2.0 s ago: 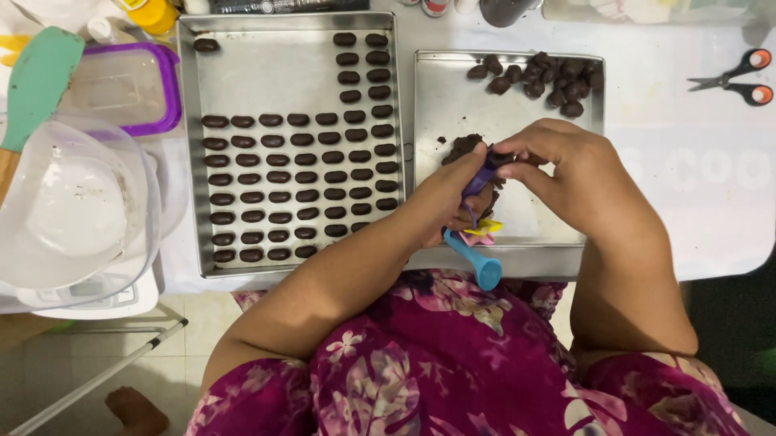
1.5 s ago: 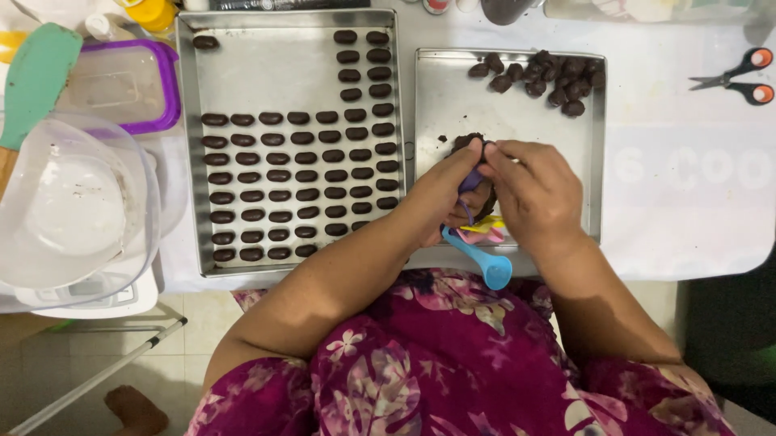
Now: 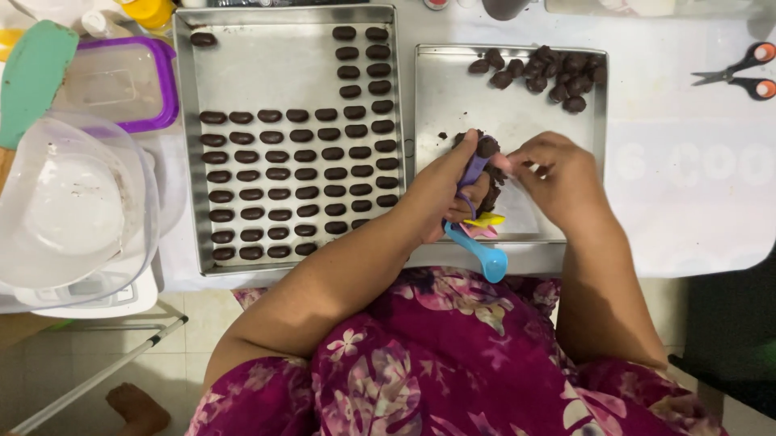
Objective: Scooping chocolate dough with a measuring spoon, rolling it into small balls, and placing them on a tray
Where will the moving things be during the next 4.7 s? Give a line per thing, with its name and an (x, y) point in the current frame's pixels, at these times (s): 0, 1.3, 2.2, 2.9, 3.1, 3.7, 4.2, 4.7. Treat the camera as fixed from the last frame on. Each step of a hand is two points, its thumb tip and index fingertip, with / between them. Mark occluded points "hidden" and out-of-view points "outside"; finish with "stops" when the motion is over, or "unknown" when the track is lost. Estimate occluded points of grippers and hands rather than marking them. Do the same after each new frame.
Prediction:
chocolate dough ball: (487, 147) (470, 135) (483, 145) (483, 145) (484, 144) (478, 143) (482, 143) (487, 150)
left hand: (472, 130)/(500, 165) (453, 121)/(487, 153) (470, 132)/(499, 164) (470, 133)/(490, 160) (465, 128)/(502, 161) (470, 134)/(484, 170) (476, 136)/(488, 161) (470, 134)/(486, 176)
right hand: (514, 168)/(508, 159) (484, 139)/(456, 122) (496, 132)/(500, 127) (507, 145)/(496, 139) (528, 140)/(516, 140) (477, 152)/(479, 143) (484, 143)/(494, 138) (476, 161)/(488, 140)

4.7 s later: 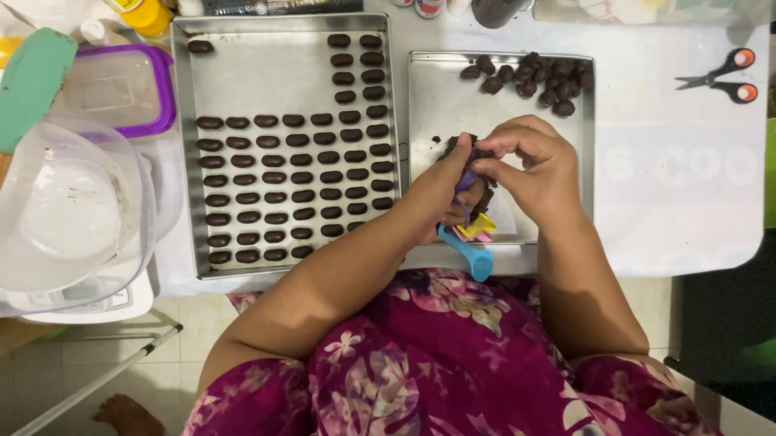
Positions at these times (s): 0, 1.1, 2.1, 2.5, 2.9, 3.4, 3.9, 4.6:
chocolate dough ball: (480, 151) (533, 65) hidden hidden hidden hidden hidden hidden
left hand: (463, 136)/(480, 177) (470, 139)/(496, 174) (456, 131)/(481, 164) stops
right hand: (469, 163)/(480, 142) (539, 73)/(534, 43) (472, 150)/(466, 142) (481, 147)/(477, 144) (503, 144)/(498, 139) (491, 146)/(472, 130) (527, 153)/(518, 143) (490, 134)/(472, 121)

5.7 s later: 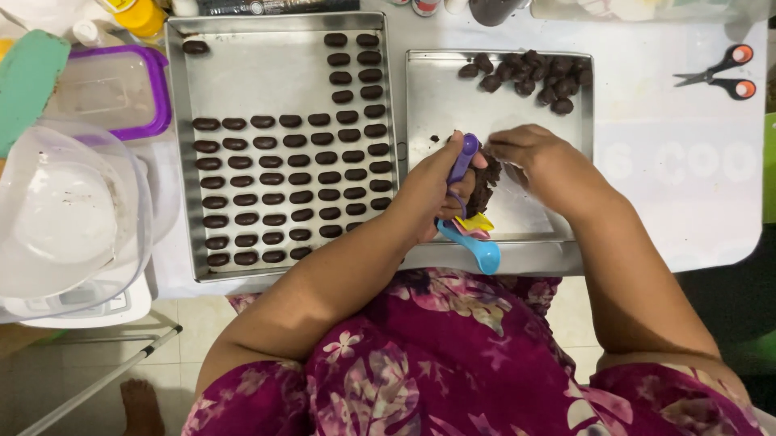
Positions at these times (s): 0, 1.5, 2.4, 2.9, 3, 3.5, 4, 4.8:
left hand: (457, 132)/(482, 165) (464, 139)/(477, 180) (466, 135)/(486, 161) (453, 125)/(486, 162) (459, 128)/(488, 168) (471, 138)/(488, 173) stops
right hand: (512, 164)/(494, 153) (477, 156)/(478, 144) (492, 143)/(496, 130) (521, 140)/(511, 134) (518, 138)/(510, 129) (476, 151)/(487, 139) (478, 144)/(480, 129) (501, 127)/(487, 126)

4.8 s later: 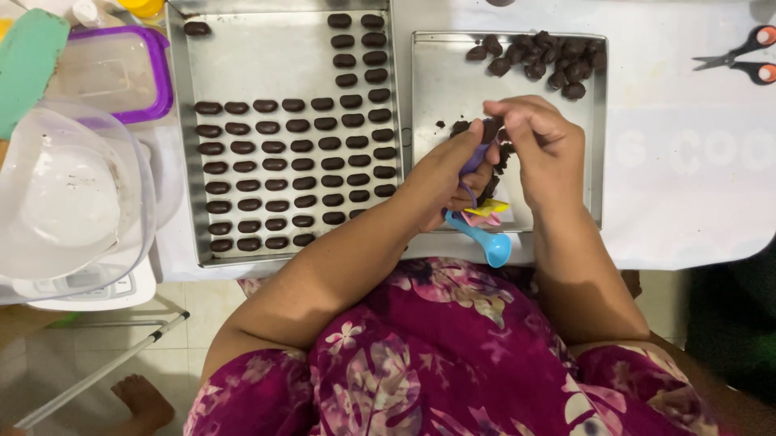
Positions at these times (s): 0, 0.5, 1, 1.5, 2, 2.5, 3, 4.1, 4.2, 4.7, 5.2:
chocolate dough ball: (491, 127) (486, 130) (494, 122) (592, 56) (567, 61) hidden hidden hidden hidden hidden hidden
left hand: (478, 119)/(497, 158) (460, 112)/(496, 156) (463, 112)/(498, 158) (471, 116)/(497, 164) (461, 113)/(486, 156) (462, 112)/(488, 152) (462, 115)/(486, 153) (470, 119)/(484, 154) stops
right hand: (510, 110)/(495, 109) (489, 124)/(485, 114) (497, 119)/(490, 104) (582, 58)/(580, 44) (571, 70)/(567, 37) (499, 181)/(490, 144) (506, 159)/(500, 153) (480, 135)/(478, 127) (482, 133)/(480, 128) (533, 117)/(527, 111) (487, 150)/(499, 128)

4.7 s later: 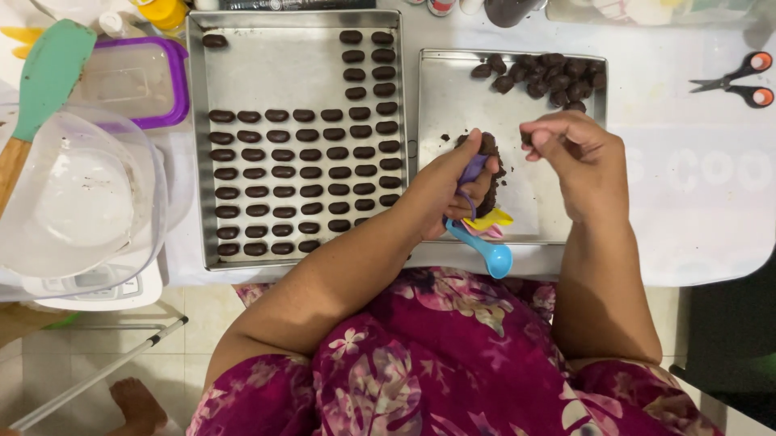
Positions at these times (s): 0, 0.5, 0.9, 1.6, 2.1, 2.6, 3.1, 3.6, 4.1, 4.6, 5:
chocolate dough ball: (487, 144) (490, 146) (491, 147) (490, 149) (498, 156) (493, 151) (496, 151) (492, 152) (487, 147) (494, 143) (476, 70)
left hand: (475, 129)/(495, 168) (479, 132)/(496, 172) (484, 138)/(495, 176) (469, 131)/(492, 177) (469, 132)/(503, 188) (463, 122)/(496, 181) (483, 137)/(498, 182) (472, 129)/(494, 179) (468, 125)/(494, 175) (471, 128)/(494, 178) (469, 127)/(487, 174)
right hand: (534, 132)/(529, 126) (491, 162)/(502, 142) (490, 148)/(503, 144) (482, 158)/(493, 128) (512, 127)/(493, 144) (485, 163)/(489, 146) (504, 152)/(511, 141) (479, 164)/(491, 136) (477, 153)/(486, 135) (491, 146)/(486, 134) (477, 79)/(468, 63)

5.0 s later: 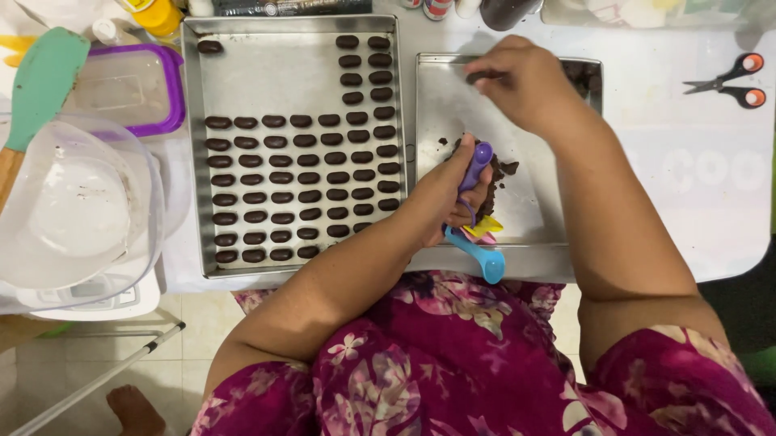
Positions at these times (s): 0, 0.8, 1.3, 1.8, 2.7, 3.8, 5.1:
chocolate dough ball: (474, 76) (433, 72) stops
chocolate dough ball: hidden hidden hidden (525, 149) (481, 151) stops
right hand: (475, 85)/(465, 69) (503, 204)/(497, 162) (502, 182)/(498, 176) (527, 174)/(526, 137) (482, 155)/(482, 149) (497, 162)/(498, 139) (479, 167)/(486, 153)

